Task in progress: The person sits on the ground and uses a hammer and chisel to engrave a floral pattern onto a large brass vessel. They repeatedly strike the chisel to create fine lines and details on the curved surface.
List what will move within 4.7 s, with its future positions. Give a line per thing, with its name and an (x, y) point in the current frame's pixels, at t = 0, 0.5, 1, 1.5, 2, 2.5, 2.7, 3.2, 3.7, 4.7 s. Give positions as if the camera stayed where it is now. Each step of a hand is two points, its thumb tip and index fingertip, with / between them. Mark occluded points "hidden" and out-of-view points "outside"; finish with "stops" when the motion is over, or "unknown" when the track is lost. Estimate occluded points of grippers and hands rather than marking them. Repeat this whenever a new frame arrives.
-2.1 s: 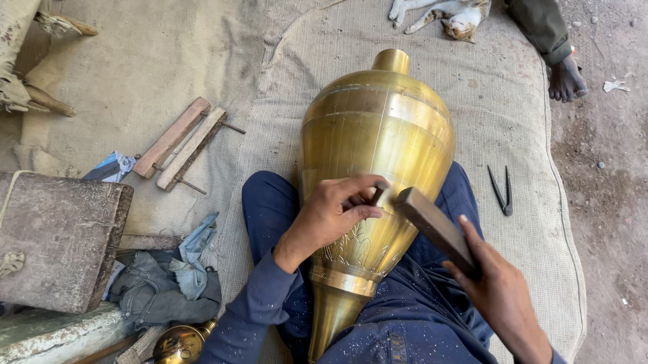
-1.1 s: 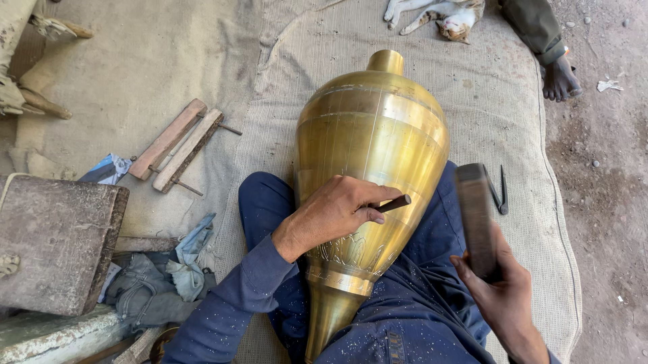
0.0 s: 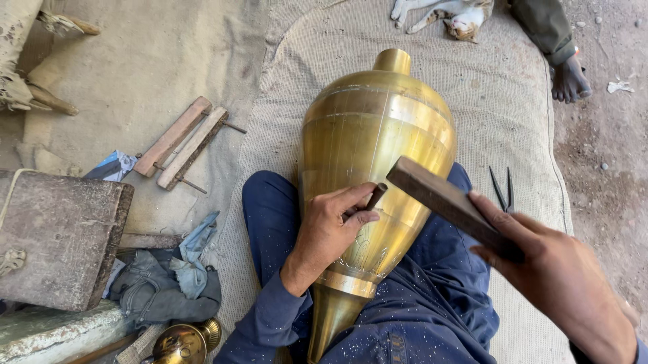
small metal chisel: (375, 198) (346, 201) (356, 197) (369, 198) (388, 203) (383, 202) (386, 209) (389, 211) (361, 195) (341, 190)
dark wooden bar mallet: (476, 220) (463, 183) (457, 189) (484, 211) (487, 240) (464, 256) (473, 252) (490, 242) (481, 210) (463, 182)
left hand: (377, 218)/(377, 188) (361, 208)/(346, 186) (369, 208)/(357, 181) (379, 213)/(373, 179) (389, 221)/(397, 190) (375, 220)/(392, 188) (380, 221)/(400, 197) (379, 221)/(404, 199) (367, 211)/(363, 175) (358, 199)/(335, 173)
right hand: (471, 257)/(467, 201) (454, 210)/(442, 148) (463, 229)/(440, 166) (475, 244)/(467, 180) (478, 276)/(493, 217) (455, 283)/(476, 237) (456, 274)/(486, 236) (458, 261)/(489, 218) (468, 238)/(460, 186) (442, 209)/(417, 146)

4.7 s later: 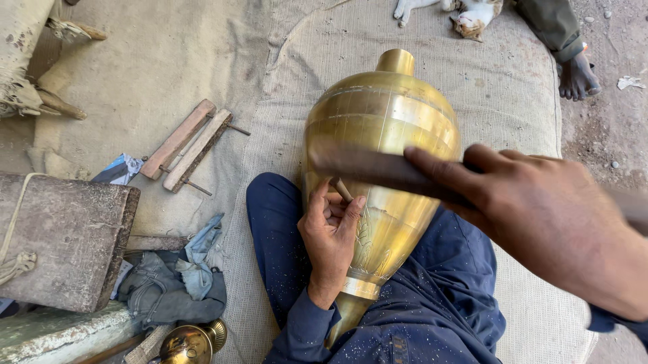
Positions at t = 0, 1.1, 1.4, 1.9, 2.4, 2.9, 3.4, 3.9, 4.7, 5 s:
small metal chisel: (344, 192) (387, 200) (388, 196) (396, 203) (381, 194) (336, 197) (364, 217) (370, 210) (355, 224) (345, 231)
dark wooden bar mallet: (466, 184) (494, 234) (473, 239) (468, 233) (490, 197) (464, 218) (463, 239) (464, 211) (479, 222) (458, 221)
left hand: (361, 200)/(338, 174) (387, 219)/(395, 184) (386, 214)/(400, 179) (390, 219)/(409, 188) (383, 209)/(388, 176) (350, 208)/(335, 182) (373, 232)/(371, 199) (377, 229)/(368, 195) (367, 231)/(357, 208) (357, 233)/(343, 217)
right hand: (445, 210)/(419, 148) (477, 264)/(495, 206) (464, 271)/(484, 220) (465, 263)/(486, 220) (470, 242)/(481, 184) (455, 249)/(462, 186) (451, 260)/(460, 204) (466, 247)/(455, 189) (465, 250)/(438, 196) (457, 245)/(410, 199)

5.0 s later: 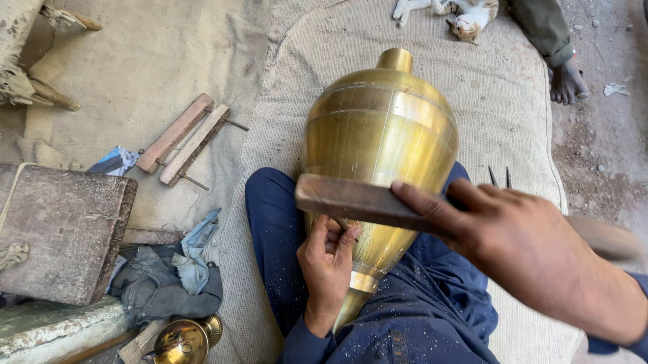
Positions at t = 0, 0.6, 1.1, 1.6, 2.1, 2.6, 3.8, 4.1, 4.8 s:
small metal chisel: (343, 225) (333, 232) (336, 240) (357, 225) (389, 228) (377, 212) (358, 213) (338, 209) (373, 213)
dark wooden bar mallet: (456, 215) (467, 217) (470, 231) (472, 223) (473, 266) (480, 268) (468, 217) (466, 220) (476, 230)
left hand: (355, 228)/(341, 212) (351, 235)/(330, 215) (355, 235)/(341, 221) (367, 230)/(360, 225) (387, 244)/(403, 215) (380, 227)/(392, 201) (370, 223)/(360, 201) (351, 218)/(343, 196) (376, 231)/(378, 198)
right hand: (454, 239)/(409, 194) (456, 234)/(392, 203) (473, 245)/(398, 215) (473, 258)/(443, 205) (477, 292)/(489, 239) (464, 296)/(487, 252) (464, 252)/(444, 191) (459, 251)/(458, 190) (465, 265)/(475, 207)

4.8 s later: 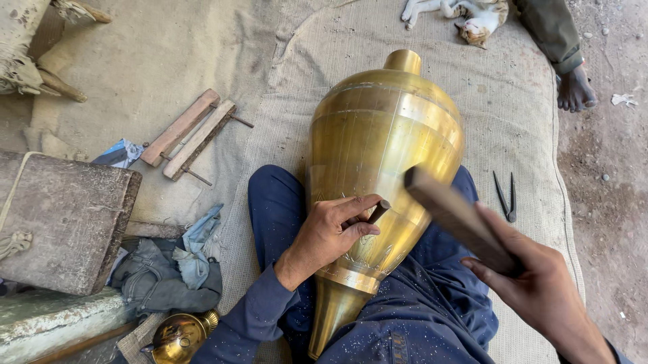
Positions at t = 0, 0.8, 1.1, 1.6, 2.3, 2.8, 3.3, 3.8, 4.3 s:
small metal chisel: (376, 214) (385, 227) (387, 239) (391, 237) (383, 230) (347, 214) (328, 228) (327, 239) (363, 210)
dark wooden bar mallet: (479, 235) (470, 265) (489, 298) (455, 280) (469, 268) (459, 207) (469, 217) (453, 225) (486, 209)
left hand: (378, 232)/(382, 199) (379, 243)/(399, 214) (378, 246)/(405, 230) (381, 241)/(408, 228) (377, 243)/(399, 220) (358, 228)/(349, 199) (345, 230)/(325, 216) (346, 230)/(329, 216) (370, 227)/(368, 195)
right hand: (467, 270)/(478, 211) (457, 298)/(486, 248) (456, 307)/(493, 267) (451, 305)/(476, 264) (458, 300)/(474, 252) (457, 247)/(439, 183) (456, 230)/(381, 192) (450, 234)/(369, 195) (471, 228)/(463, 174)

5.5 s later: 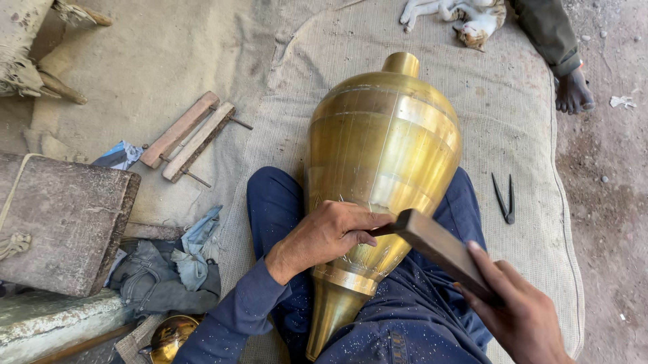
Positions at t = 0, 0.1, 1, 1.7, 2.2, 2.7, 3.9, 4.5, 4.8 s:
small metal chisel: (382, 231) (382, 232) (371, 227) (350, 225) (343, 235) (352, 234) (350, 245) (332, 228) (353, 226)
dark wooden bar mallet: (468, 271) (490, 275) (486, 245) (481, 236) (461, 233) (480, 250) (478, 266) (473, 250) (466, 238)
left hand: (376, 245)/(398, 216) (374, 243)/(396, 219) (371, 242)/(382, 213) (359, 239)/(352, 211) (359, 238)/(355, 229) (361, 242)/(356, 225) (359, 251)/(354, 240) (345, 238)/(334, 217) (366, 238)/(356, 210)
right hand: (462, 296)/(479, 244) (465, 294)/(483, 244) (461, 275)/(473, 219) (460, 262)/(435, 206) (453, 273)/(427, 212) (461, 279)/(435, 218) (460, 295)/(434, 232) (460, 275)/(459, 214) (455, 254)/(447, 194)

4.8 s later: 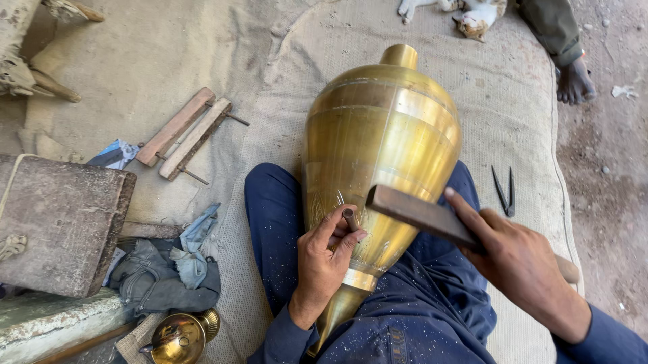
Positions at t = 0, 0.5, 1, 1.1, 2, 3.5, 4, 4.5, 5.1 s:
small metal chisel: (352, 222) (361, 219) (373, 225) (373, 225) (379, 234) (373, 244) (363, 219) (370, 220) (358, 227)
dark wooden bar mallet: (466, 233) (469, 214) (474, 247) (482, 240) (474, 260) (491, 281) (462, 257) (471, 230) (481, 237)
left hand: (365, 233)/(356, 206) (370, 235)/(362, 204) (377, 241)/(378, 211) (376, 241)/(379, 212) (376, 250)/(388, 223) (371, 256)/(384, 232) (366, 235)/(370, 203) (373, 233)/(376, 204) (369, 234)/(364, 209)
right hand: (455, 249)/(447, 189) (468, 248)/(452, 179) (477, 278)/(467, 220) (474, 277)/(470, 217) (473, 287)/(474, 238) (472, 303)/(484, 256) (457, 279)/(464, 225) (462, 261)/(466, 202) (464, 269)/(449, 211)

